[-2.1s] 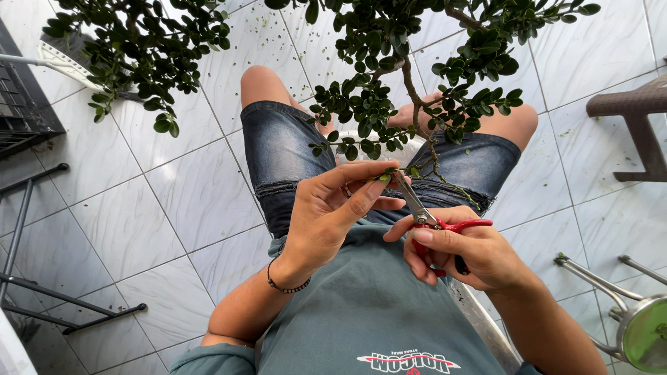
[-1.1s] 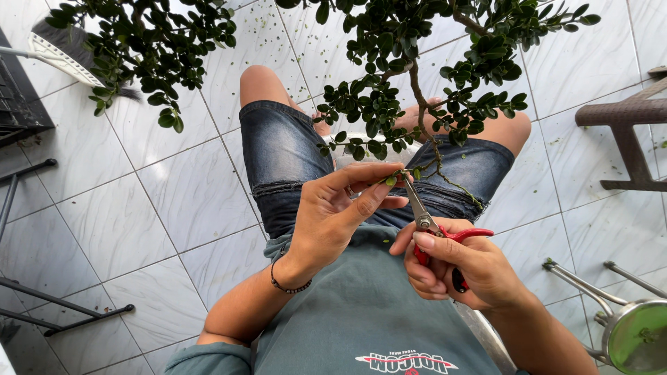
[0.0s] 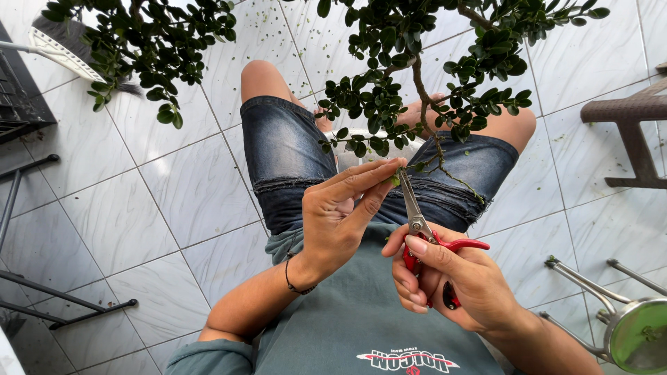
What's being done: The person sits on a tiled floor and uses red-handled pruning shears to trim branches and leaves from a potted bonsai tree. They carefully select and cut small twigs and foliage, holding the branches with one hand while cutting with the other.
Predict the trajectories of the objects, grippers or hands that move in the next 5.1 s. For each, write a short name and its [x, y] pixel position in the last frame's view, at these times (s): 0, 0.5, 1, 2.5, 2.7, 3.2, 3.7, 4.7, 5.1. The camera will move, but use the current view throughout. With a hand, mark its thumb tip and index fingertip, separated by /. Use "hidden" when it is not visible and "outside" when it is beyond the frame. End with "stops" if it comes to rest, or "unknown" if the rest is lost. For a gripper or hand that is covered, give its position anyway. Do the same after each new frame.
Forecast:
red-handled pruning shears: [419, 228] [424, 232] [416, 226] [411, 225] [409, 225] [414, 225] [456, 210] [448, 205] [448, 211]
left hand: [390, 192]/[397, 171] [380, 186]/[395, 170] [378, 192]/[393, 172] [377, 193]/[382, 172] [377, 193]/[379, 176] [381, 198]/[380, 181] [388, 193]/[398, 178] [387, 196]/[393, 178] [387, 195]/[390, 179]
right hand: [415, 247]/[389, 259] [421, 248]/[396, 260] [413, 244]/[391, 258] [405, 243]/[387, 256] [402, 242]/[386, 257] [403, 241]/[394, 249] [450, 221]/[448, 196] [469, 209]/[460, 182] [492, 229]/[462, 184]

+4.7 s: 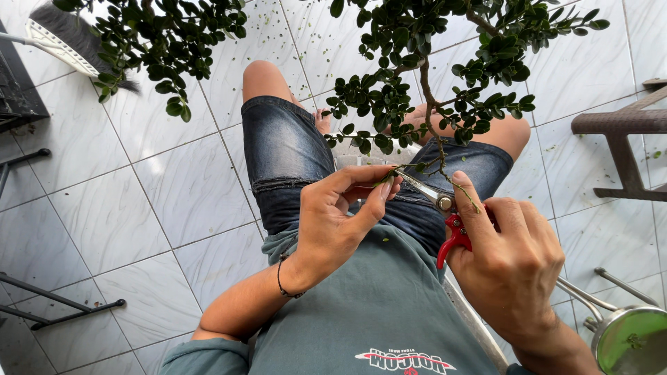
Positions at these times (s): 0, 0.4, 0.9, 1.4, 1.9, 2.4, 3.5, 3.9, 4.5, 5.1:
red-handled pruning shears: [447, 205] [446, 211] [446, 210] [448, 209] [445, 208] [447, 218] [437, 212] [433, 217] [420, 219] [417, 218]
left hand: [389, 194]/[394, 177] [388, 193]/[391, 179] [388, 193]/[390, 179] [389, 193]/[390, 180] [390, 194]/[393, 178] [382, 200]/[387, 179] [377, 196]/[388, 174] stops
right hand: [467, 210]/[459, 182] [489, 229]/[462, 185] [493, 233]/[462, 184] [491, 231]/[459, 186] [479, 218]/[457, 188] [456, 234]/[448, 199] [429, 230]/[410, 209] [423, 238]/[399, 224] [417, 237]/[387, 244] [414, 235]/[389, 244]

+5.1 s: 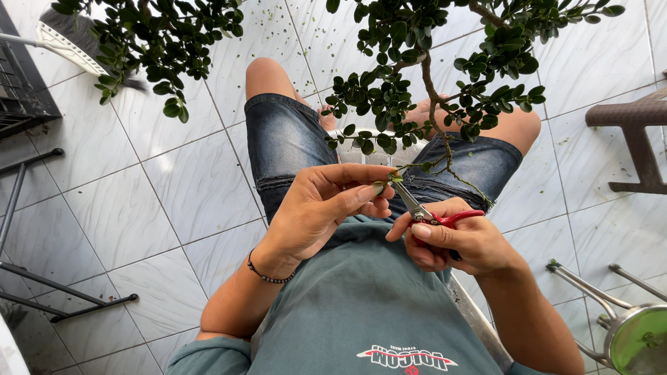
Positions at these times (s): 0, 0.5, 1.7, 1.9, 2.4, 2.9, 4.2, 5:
red-handled pruning shears: [422, 217] [422, 221] [426, 222] [429, 225] [428, 221] [425, 230] [445, 202] [449, 196]
left hand: [375, 197]/[392, 181] [374, 200]/[389, 182] [383, 199]/[385, 175] [395, 204]/[391, 186] [396, 203]/[395, 192] [382, 202]/[373, 180] [382, 180]/[392, 161] [398, 173]/[406, 165]
right hand: [419, 235]/[394, 243] [429, 240]/[394, 248] [426, 241]/[396, 246] [427, 243]/[400, 247] [416, 237]/[406, 245] [421, 247]/[398, 257] [438, 212]/[437, 196] [460, 198]/[464, 180]

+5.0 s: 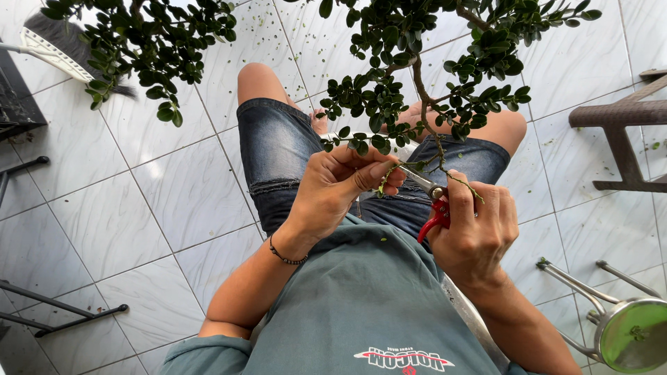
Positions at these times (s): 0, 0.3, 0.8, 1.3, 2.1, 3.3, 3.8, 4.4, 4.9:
red-handled pruning shears: [439, 195] [440, 195] [441, 204] [440, 198] [437, 196] [432, 223] [428, 217] [444, 217] [433, 218]
left hand: [389, 173]/[396, 165] [388, 174]/[393, 166] [368, 173]/[378, 165] [382, 179]/[391, 163] [388, 178]/[397, 168] [376, 194]/[384, 179] [378, 196]/[384, 181] [377, 188]/[383, 175] [385, 191]/[388, 181]
right hand: [449, 197]/[453, 179] [452, 198]/[457, 182] [452, 200]/[453, 183] [444, 203]/[451, 180] [446, 197]/[450, 175] [435, 224]/[435, 192] [440, 215]/[436, 187] [453, 213]/[450, 188] [450, 216]/[443, 187]

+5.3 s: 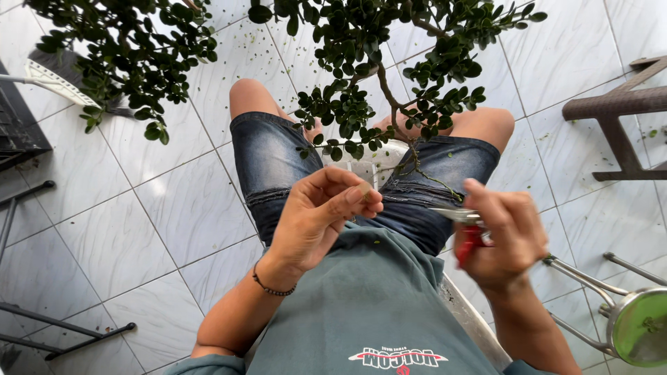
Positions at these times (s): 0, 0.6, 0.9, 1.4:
red-handled pruning shears: [471, 219] [469, 163] [510, 160] [479, 163]
left hand: [360, 194]/[362, 189] [393, 160]/[398, 131] [392, 156]/[408, 139] [408, 150]/[414, 141]
right hand: [471, 208]/[466, 190] [464, 186]/[453, 161] [497, 174]/[487, 146] [475, 178]/[459, 152]

